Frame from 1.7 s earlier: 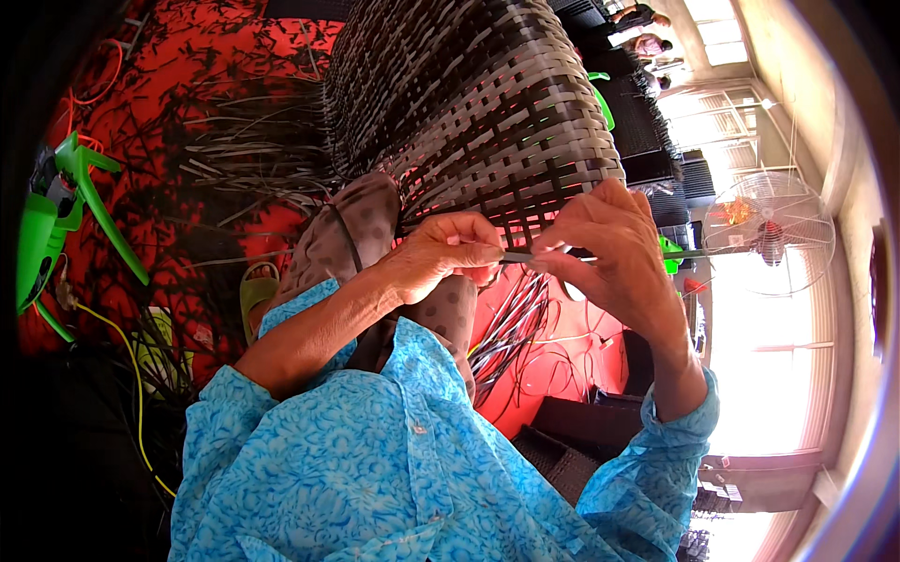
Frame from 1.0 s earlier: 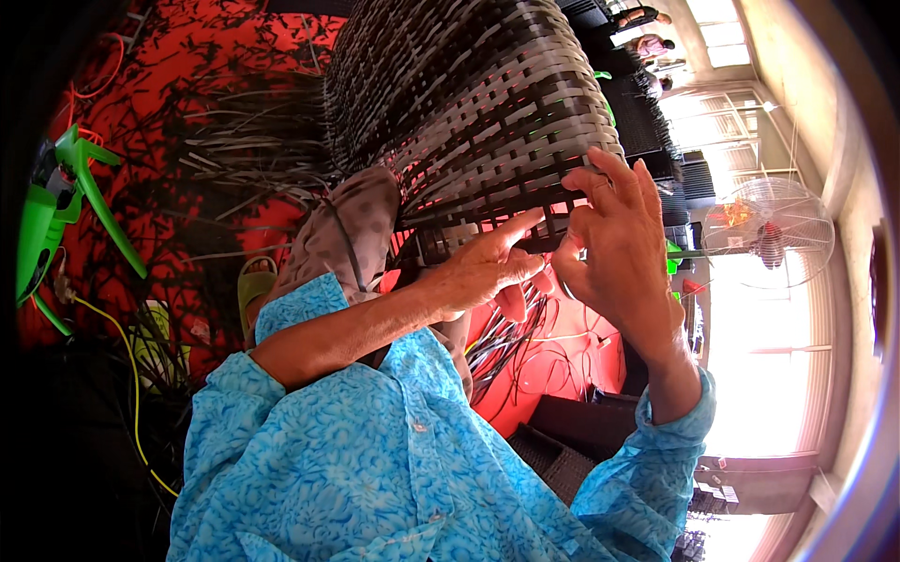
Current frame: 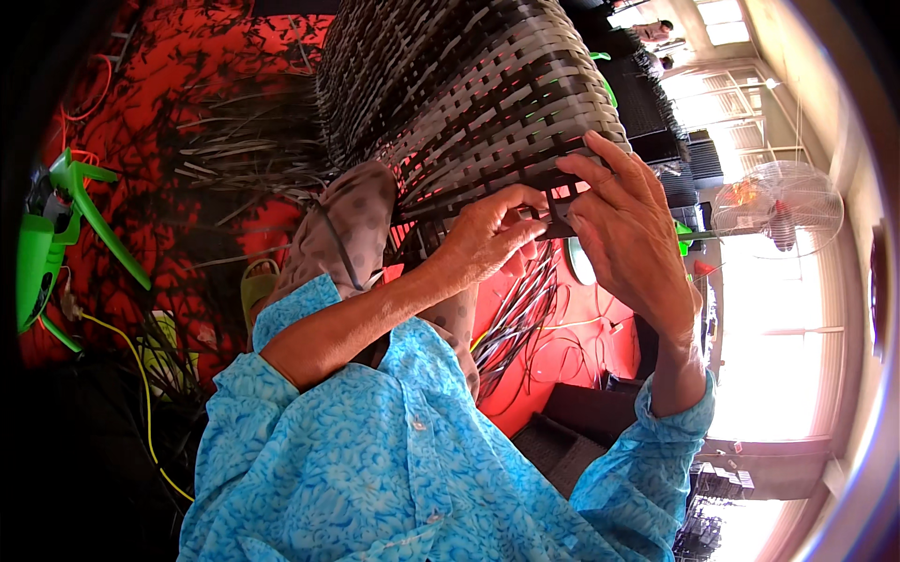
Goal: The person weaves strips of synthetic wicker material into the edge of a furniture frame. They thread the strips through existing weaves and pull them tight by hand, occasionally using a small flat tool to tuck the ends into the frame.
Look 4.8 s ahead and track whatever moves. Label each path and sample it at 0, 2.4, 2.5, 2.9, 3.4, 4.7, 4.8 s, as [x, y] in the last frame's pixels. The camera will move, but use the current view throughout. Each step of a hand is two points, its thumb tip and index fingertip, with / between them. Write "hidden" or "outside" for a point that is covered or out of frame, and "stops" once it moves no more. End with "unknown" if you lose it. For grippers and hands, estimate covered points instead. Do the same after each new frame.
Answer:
woven wicker furniture frame: [457, 91] [480, 108] [480, 108] [476, 98] [472, 100] [453, 103] [452, 104]
long grey wicker strip: [554, 218] [490, 202] [481, 203] [408, 205] [430, 345] [520, 247] [519, 243]
left hand: [543, 221]/[548, 202] [460, 206]/[457, 209] [448, 207]/[445, 211] [274, 215]/[272, 219] [396, 333]/[397, 322] [508, 221]/[517, 205] [512, 222]/[521, 211]
right hand: [587, 216]/[588, 212] [686, 304]/[728, 258] [645, 276]/[698, 226] [585, 208]/[615, 166] [448, 351]/[441, 328] [534, 211]/[550, 220] [532, 207]/[551, 218]

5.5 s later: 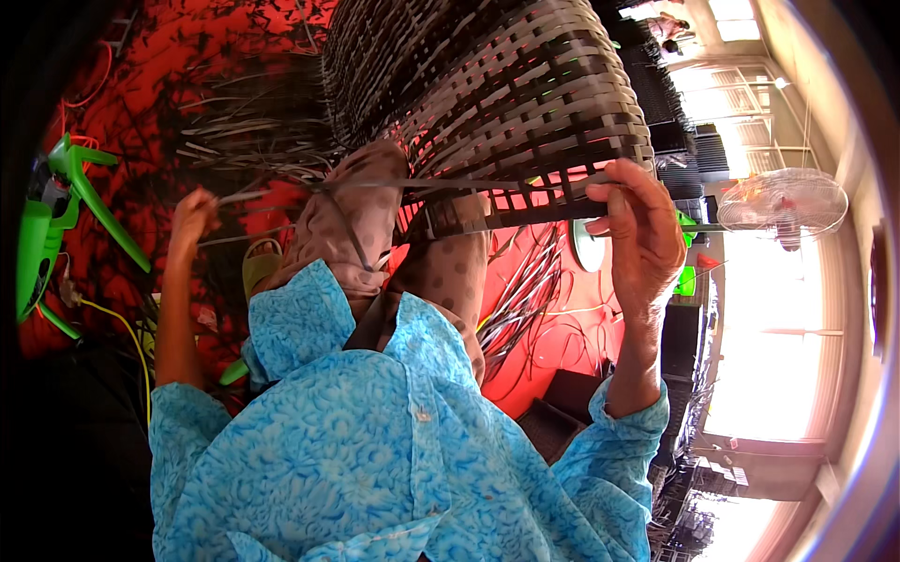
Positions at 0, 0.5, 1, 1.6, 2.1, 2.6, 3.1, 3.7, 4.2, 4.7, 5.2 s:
woven wicker furniture frame: [467, 87] [479, 78] [487, 74] [492, 50] [489, 49] [491, 27] [494, 17] [497, 19] [517, 45] [488, 88] [489, 83]
long grey wicker strip: [394, 183] [373, 189] [358, 195] [574, 171] [629, 163] [624, 166] [628, 166] [645, 158] [626, 149] [462, 189] [467, 199]
left hand: [212, 197]/[211, 203] [454, 190]/[458, 173] [192, 206]/[186, 204] [568, 174]/[570, 156] [621, 177]/[625, 145] [607, 162]/[609, 153] [632, 170]/[619, 145] [648, 145]/[633, 146] [617, 133]/[605, 125] [419, 192]/[419, 184] [427, 206]/[430, 196]
right hand: [611, 189]/[618, 157] [658, 192]/[676, 161] [644, 195]/[654, 156] [616, 183]/[597, 157] [647, 171]/[638, 152] [657, 167]/[632, 139] [646, 163]/[621, 150] [686, 147]/[599, 132] [662, 150]/[601, 124] [660, 147]/[611, 119] [663, 147]/[616, 118]

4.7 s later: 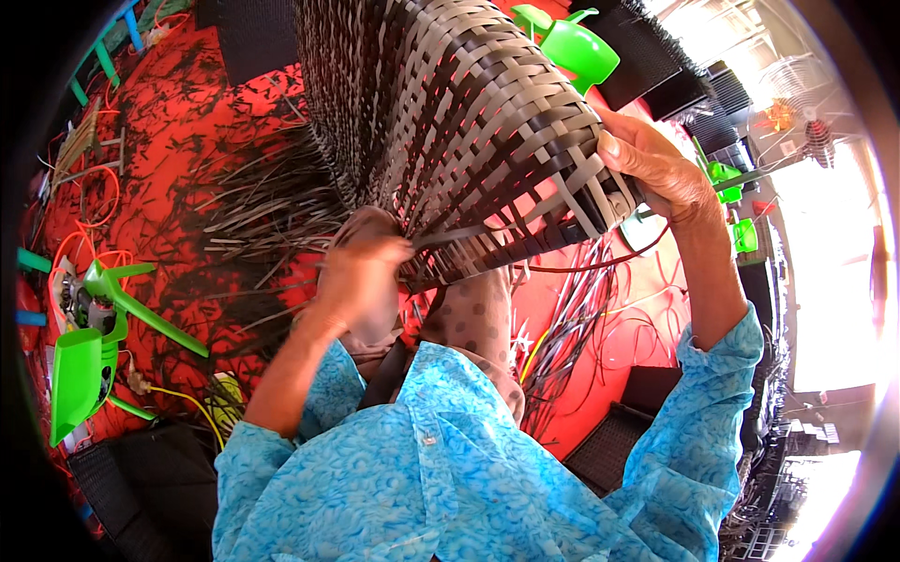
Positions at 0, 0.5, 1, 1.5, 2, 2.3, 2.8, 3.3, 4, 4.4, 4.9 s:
woven wicker furniture frame: [429, 126] [430, 120] [431, 127] [435, 130] [435, 128] [434, 123] [427, 111] [422, 102] [435, 113] stops
long grey wicker strip: [443, 236] [446, 248] [492, 226] [494, 225] [484, 228] [486, 226] [488, 225] [492, 221] [510, 207] stops
left hand: [400, 253]/[398, 244] [402, 270]/[412, 254] [475, 228]/[486, 247] [473, 225]/[480, 238] [470, 240]/[459, 237] [474, 230]/[460, 227] [470, 233]/[457, 232] [476, 235]/[464, 233] [499, 212]/[487, 222] [497, 213]/[488, 221] [501, 218]/[495, 225]
right hand: [604, 132]/[553, 113] [610, 128]/[562, 108] [607, 129]/[562, 112] [614, 135]/[562, 107] [604, 131]/[561, 104] [603, 141]/[557, 110] [599, 174]/[572, 89] [595, 178]/[585, 106] [601, 149]/[595, 101] [571, 187]/[548, 161] [581, 162]/[568, 135]

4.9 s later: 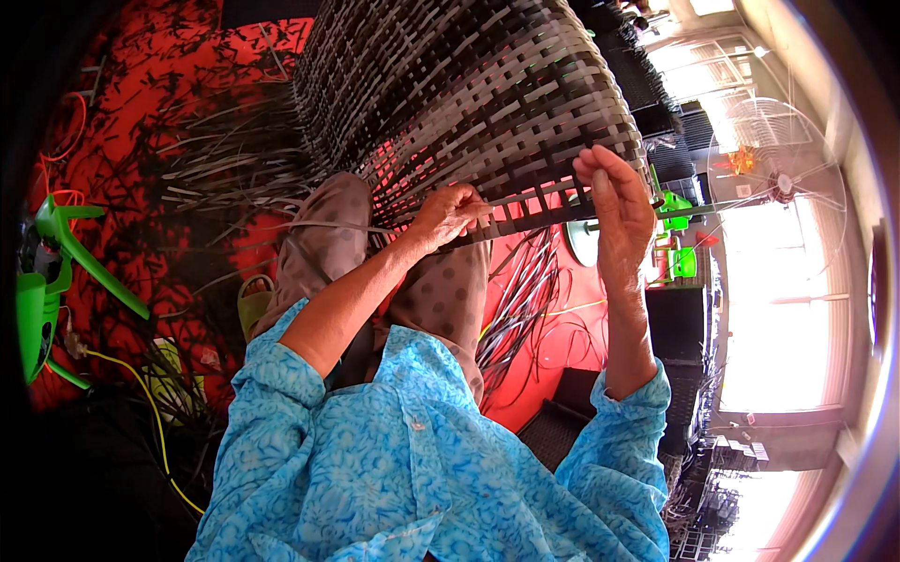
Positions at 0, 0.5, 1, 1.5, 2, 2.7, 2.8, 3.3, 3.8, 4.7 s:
long grey wicker strip: [499, 201] [438, 202] [325, 222] [364, 259] [369, 296] [453, 306] [450, 309] [508, 237] [491, 229] [528, 231]
left hand: [490, 206]/[482, 212] [384, 213]/[381, 215] [252, 237]/[246, 237] [276, 262]/[273, 257] [216, 292]/[210, 287] [426, 310]/[414, 298] [438, 256]/[436, 246] [499, 250]/[499, 245] [474, 219]/[481, 215] [511, 228]/[505, 223]
right hand: [600, 171]/[593, 146] [511, 165]/[500, 148] [406, 204]/[403, 169] [463, 263]/[454, 267] [530, 292]/[525, 294] [465, 326]/[453, 303] [491, 322]/[481, 311] [520, 233]/[519, 224] [505, 211]/[519, 217] [549, 239]/[552, 236]

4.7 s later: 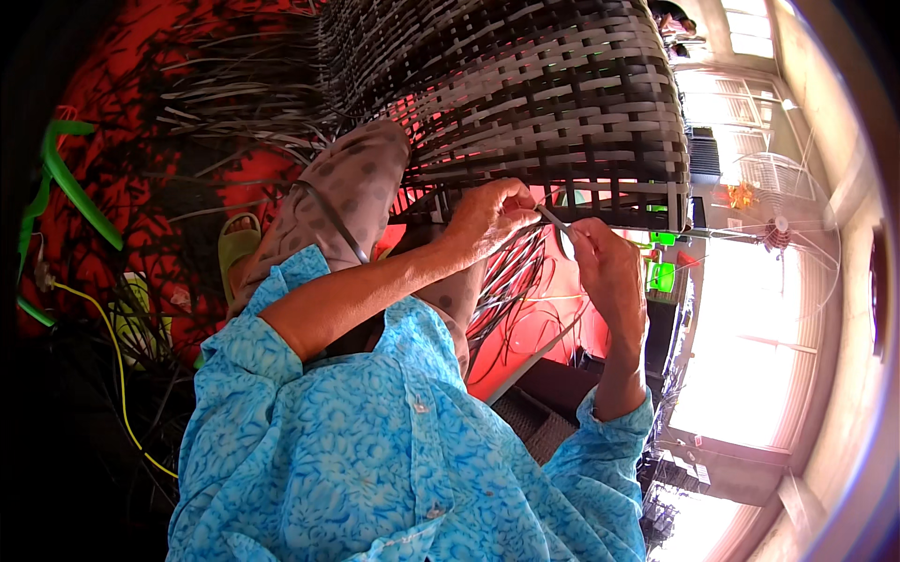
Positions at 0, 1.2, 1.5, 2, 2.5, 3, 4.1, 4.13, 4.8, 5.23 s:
long grey wicker strip: [553, 219] [529, 239] [534, 221] [527, 223] [506, 194] [494, 186] [499, 196] [499, 195] [471, 196] [473, 197]
left hand: [536, 212]/[529, 205] [527, 204]/[532, 192] [521, 196]/[526, 188] [530, 195]/[532, 191] [490, 200]/[488, 206] [474, 192]/[473, 196] [495, 195]/[500, 196] [495, 194]/[498, 196] [463, 194]/[462, 197] [459, 190]/[465, 189]
right hand: [576, 232]/[576, 229] [551, 179]/[556, 187] [548, 183]/[551, 185] [554, 184]/[547, 183] [528, 183]/[522, 167] [524, 177]/[514, 164] [507, 182]/[516, 183] [508, 184]/[516, 183] [490, 189]/[492, 194] [484, 188]/[490, 189]

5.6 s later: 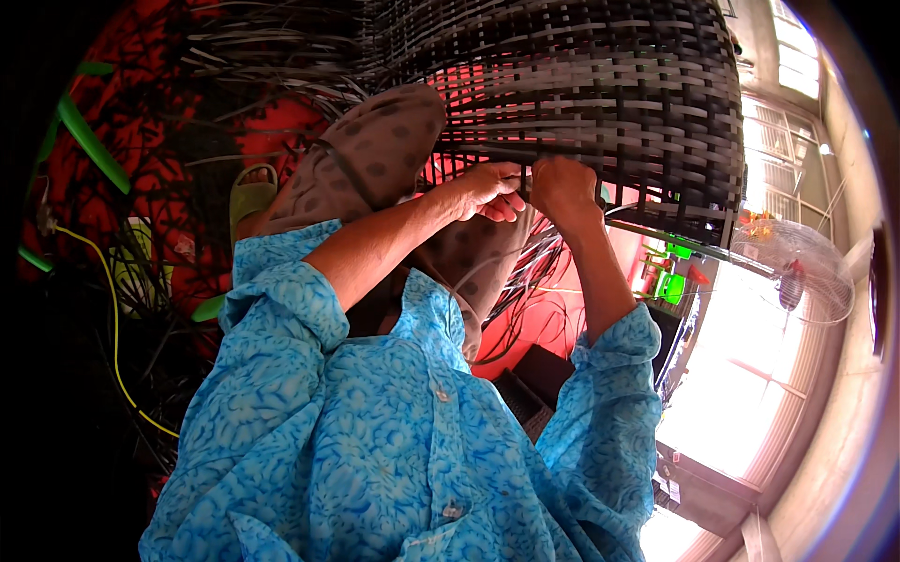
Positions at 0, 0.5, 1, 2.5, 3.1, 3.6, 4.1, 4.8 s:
woven wicker furniture frame: [532, 67] [532, 67] [537, 73] [578, 74] [583, 67] [580, 76] [576, 83] [574, 53]
long grey wicker strip: [526, 185] [535, 188] [333, 129] [516, 165] [522, 171] [492, 157] [480, 152] [386, 91]
left hand: [519, 176]/[524, 173] [518, 176]/[510, 178] [167, 117]/[163, 121] [541, 151]/[536, 135] [671, 206]/[686, 178] [603, 187]/[605, 166] [582, 177]/[576, 162] [425, 137]/[431, 126]
right hand: [539, 178]/[542, 177] [649, 143]/[661, 116] [725, 172]/[739, 139] [751, 214]/[755, 180] [743, 213]/[741, 182] [737, 207]/[744, 180] [739, 209]/[746, 183] [729, 207]/[739, 184]

